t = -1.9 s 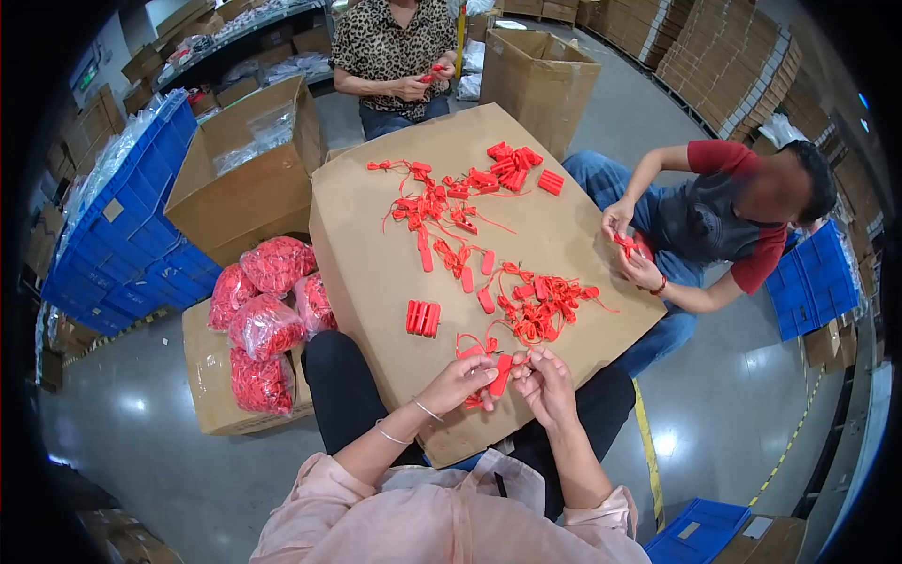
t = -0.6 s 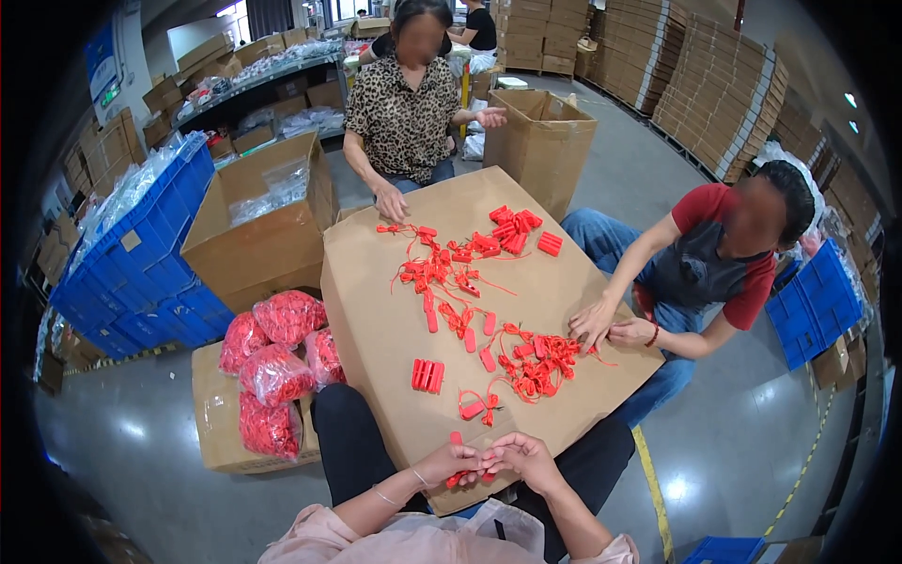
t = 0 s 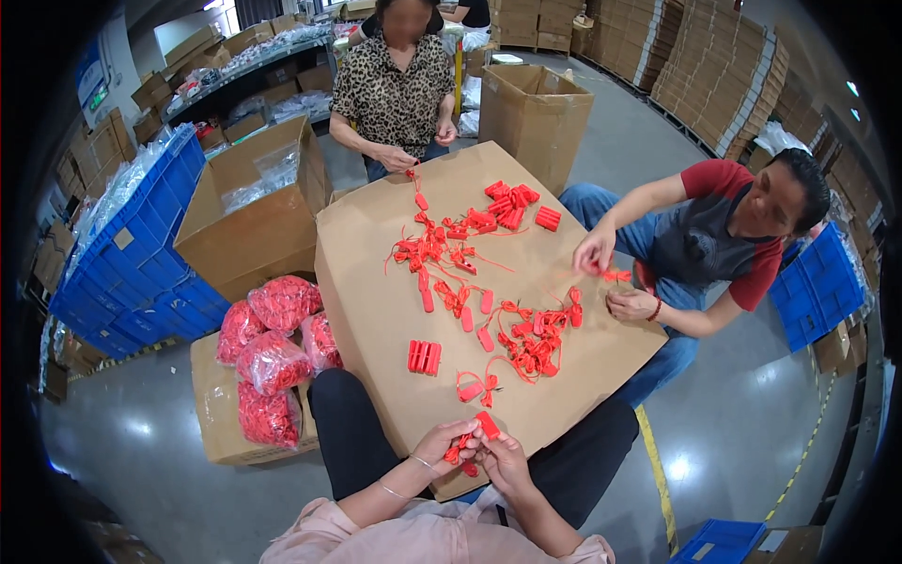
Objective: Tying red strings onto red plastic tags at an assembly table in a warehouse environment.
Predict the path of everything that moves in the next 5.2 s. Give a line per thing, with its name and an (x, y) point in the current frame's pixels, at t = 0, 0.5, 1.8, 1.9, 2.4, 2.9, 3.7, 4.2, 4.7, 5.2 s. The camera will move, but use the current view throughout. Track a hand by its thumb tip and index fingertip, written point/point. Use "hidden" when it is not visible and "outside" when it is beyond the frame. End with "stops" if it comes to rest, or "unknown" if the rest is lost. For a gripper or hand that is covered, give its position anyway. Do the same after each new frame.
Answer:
red plastic tag with string: (479, 431) (477, 436) (485, 453) (483, 454) (481, 454) (494, 465) (471, 452) (477, 465) (477, 447) (485, 426)
left hand: (473, 422)/(477, 430) (473, 425)/(476, 430) (491, 446)/(494, 443) (491, 447)/(493, 446) (487, 446)/(489, 446) (491, 452)/(490, 461) (462, 429)/(461, 437) (464, 452)/(463, 458) (466, 437)/(470, 440) (478, 429)/(480, 423)
right hand: (485, 438)/(477, 436) (488, 439)/(488, 435) (499, 445)/(499, 439) (497, 447)/(499, 443) (498, 442)/(496, 439) (496, 446)/(494, 443) (477, 460)/(472, 452) (486, 469)/(483, 466) (505, 458)/(504, 449) (500, 432)/(496, 423)

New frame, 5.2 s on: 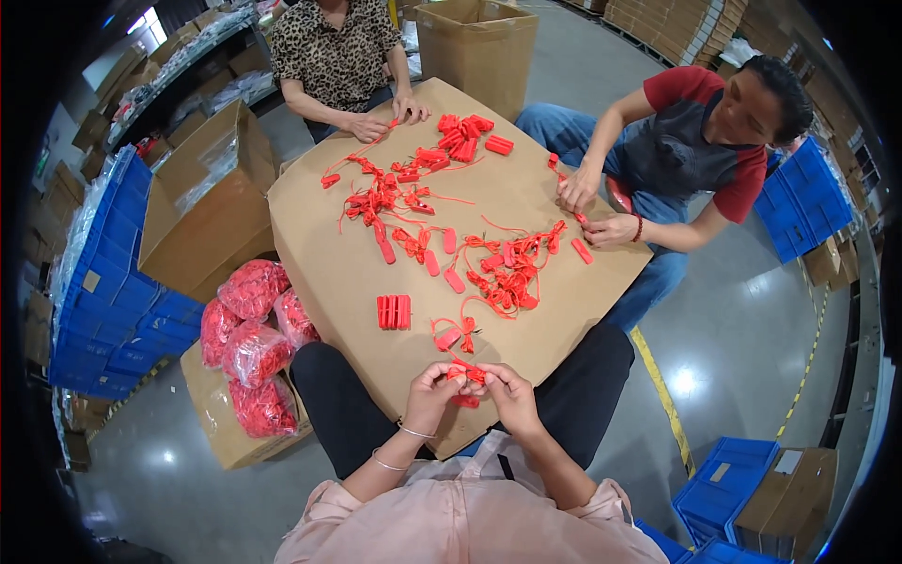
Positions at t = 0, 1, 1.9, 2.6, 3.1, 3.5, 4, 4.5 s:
red plastic tag with string: (467, 375) (442, 367) (453, 388) (471, 387) (494, 78) outside hidden hidden
red plastic tag: (382, 312) (382, 312) (382, 312) (382, 312) (382, 312) (382, 312) (377, 307) (384, 332)
left hand: (462, 378)/(464, 371) (433, 366)/(431, 360) (447, 391)/(445, 386) (436, 369)/(440, 357) (390, 303)/(387, 311) (383, 309)/(376, 311) (385, 300)/(379, 297) (395, 334)/(396, 334)
right hand: (486, 377)/(480, 368) (468, 399)/(469, 388) (472, 388)/(475, 377) (489, 377)/(480, 376) (513, 87)/(507, 89) (423, 280)/(412, 265) (408, 369)/(403, 332) (490, 346)/(487, 336)

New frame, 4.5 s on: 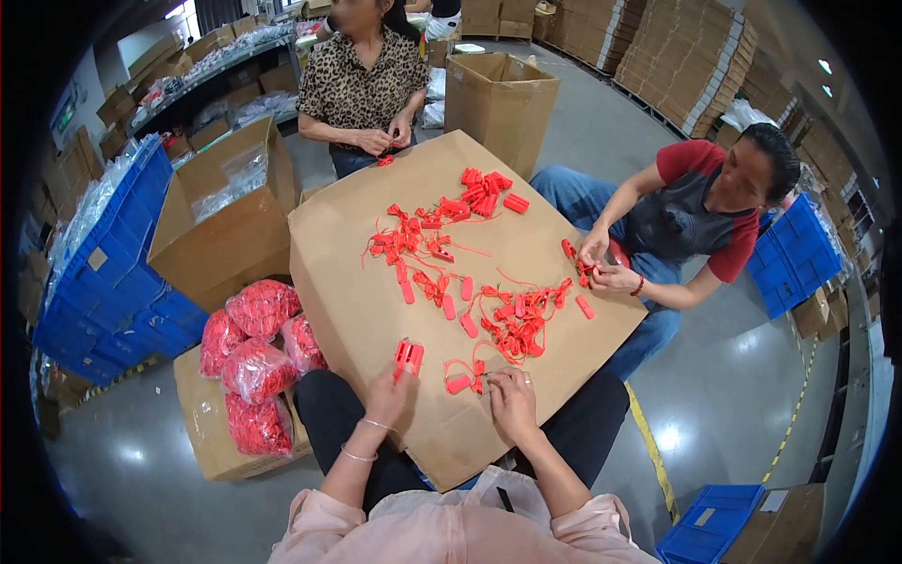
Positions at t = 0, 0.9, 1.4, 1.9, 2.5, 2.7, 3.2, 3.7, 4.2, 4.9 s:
red plastic tag: (399, 367) (448, 401) (468, 414) (462, 407) (455, 413) (459, 413) (449, 410) (462, 415) (462, 414) (470, 402)
left hand: (407, 370)/(407, 370) (451, 403)/(448, 395) (477, 411)/(480, 400) (473, 407)/(473, 402) (466, 418)/(462, 414) (469, 418)/(463, 416) (455, 411)/(457, 409) (452, 419)/(452, 415) (451, 426)/(457, 414) (460, 409)/(468, 397)
right hand: (496, 388)/(494, 379) (507, 365)/(513, 363) (486, 409)/(483, 410) (488, 422)/(479, 416) (474, 421)/(474, 418) (476, 422)/(475, 418) (478, 420)/(478, 415) (481, 418)/(482, 413) (474, 414)/(472, 410) (496, 408)/(496, 403)

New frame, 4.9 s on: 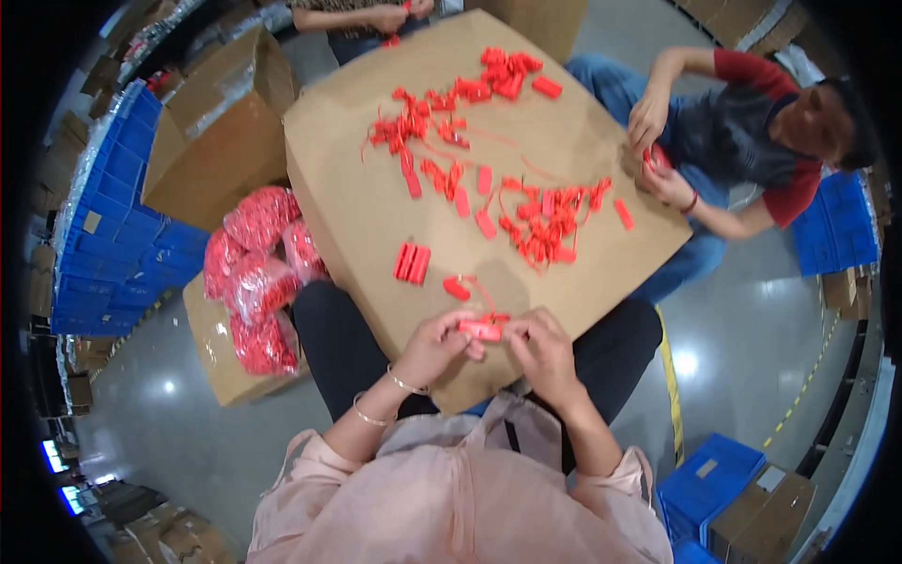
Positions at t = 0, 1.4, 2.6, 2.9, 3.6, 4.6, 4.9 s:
red string bundle with clip: (481, 306) (491, 317) (494, 329) (495, 333) (475, 355) (482, 361) (486, 358)
red plastic tag: (479, 330) (490, 340) (501, 321) (503, 317) (482, 321) (505, 320) (503, 316)
left hand: (470, 333)/(481, 319) (485, 342)/(500, 327) (483, 310)/(500, 303) (497, 307)/(505, 295) (482, 328)/(488, 332) (490, 318)/(492, 330) (495, 325)/(501, 327)
right hand: (511, 336)/(512, 331) (509, 354)/(511, 347) (511, 334)/(512, 335) (527, 304)/(523, 301) (495, 329)/(491, 328) (507, 341)/(510, 333) (507, 344)/(509, 338)

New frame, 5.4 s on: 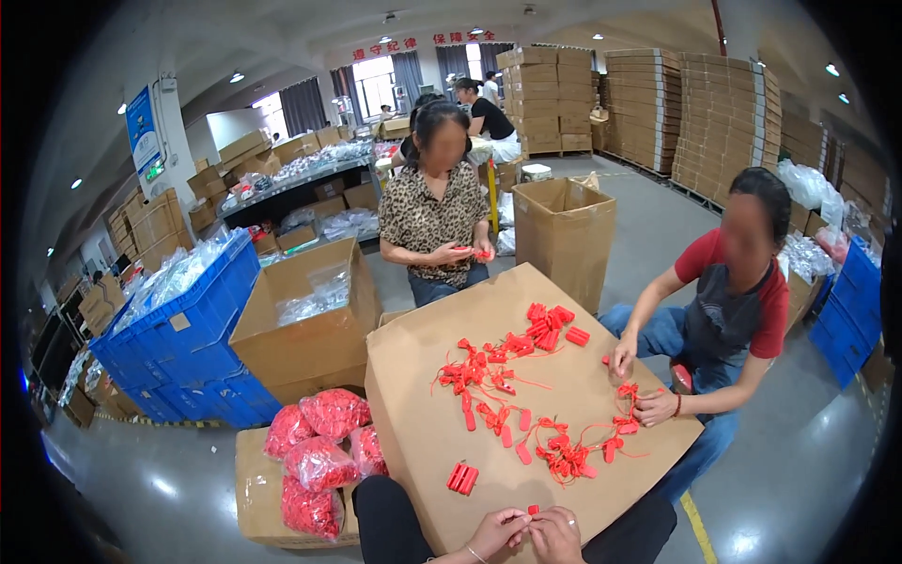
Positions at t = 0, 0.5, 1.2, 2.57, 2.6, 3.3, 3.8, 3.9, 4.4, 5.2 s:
red plastic tag: (533, 510) (529, 534) (525, 539) (516, 534) (515, 535) (521, 553) (553, 516) (549, 511) (537, 521) (533, 518)
left hand: (528, 519)/(533, 520) (526, 522)/(529, 522) (527, 531)/(529, 531) (520, 521)/(523, 527) (520, 519)/(522, 525) (519, 541)/(511, 548) (528, 535)/(535, 531) (526, 535)/(532, 530) (524, 530)/(525, 525) (517, 520)/(516, 512)
right hand: (536, 529)/(537, 525) (539, 526)/(541, 522) (534, 534)/(531, 531) (534, 534)/(527, 529) (533, 535)/(527, 530) (536, 551)/(528, 547) (556, 522)/(558, 516) (559, 516)/(557, 513) (534, 523)/(529, 515) (533, 521)/(532, 510)

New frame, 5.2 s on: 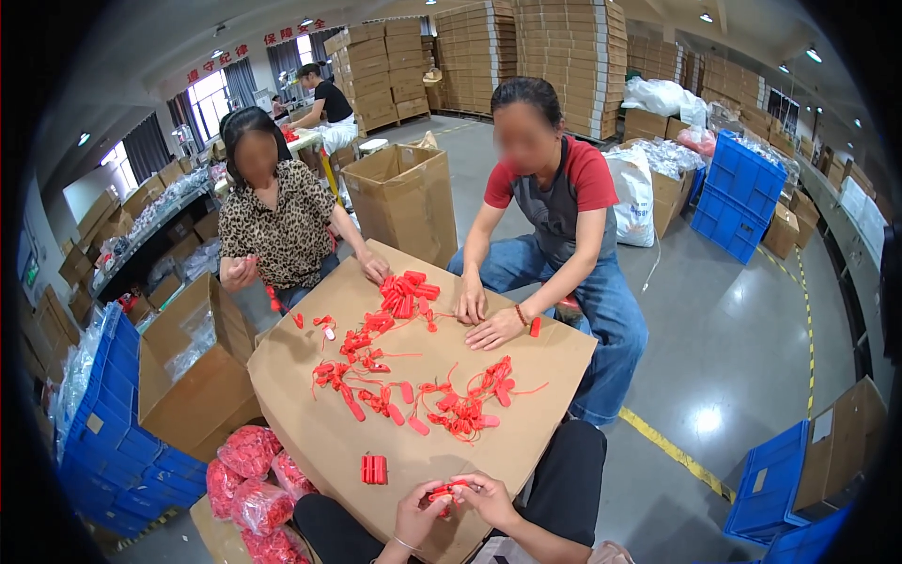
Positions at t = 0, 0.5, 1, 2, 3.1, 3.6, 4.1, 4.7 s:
red string bundle with clip: (443, 498) (430, 496) (417, 496) (440, 510) (456, 507) (425, 367) (375, 168) hidden
red plastic tag: (457, 485) (438, 487) (413, 487) (450, 504) (460, 507) (427, 368) (376, 167) hidden
left hand: (442, 493)/(438, 485) (428, 493)/(426, 484) (405, 491)/(402, 481) (438, 512)/(439, 508) (363, 472)/(358, 469) (360, 466)/(354, 466) (373, 469)/(371, 474) (357, 457)/(356, 456)
right hand: (458, 488)/(452, 478) (435, 523)/(426, 506) (442, 537)/(429, 526) (455, 503)/(458, 497) (476, 500)/(469, 502) (441, 366)/(437, 370) (399, 413)/(390, 408) (395, 487)/(399, 456)

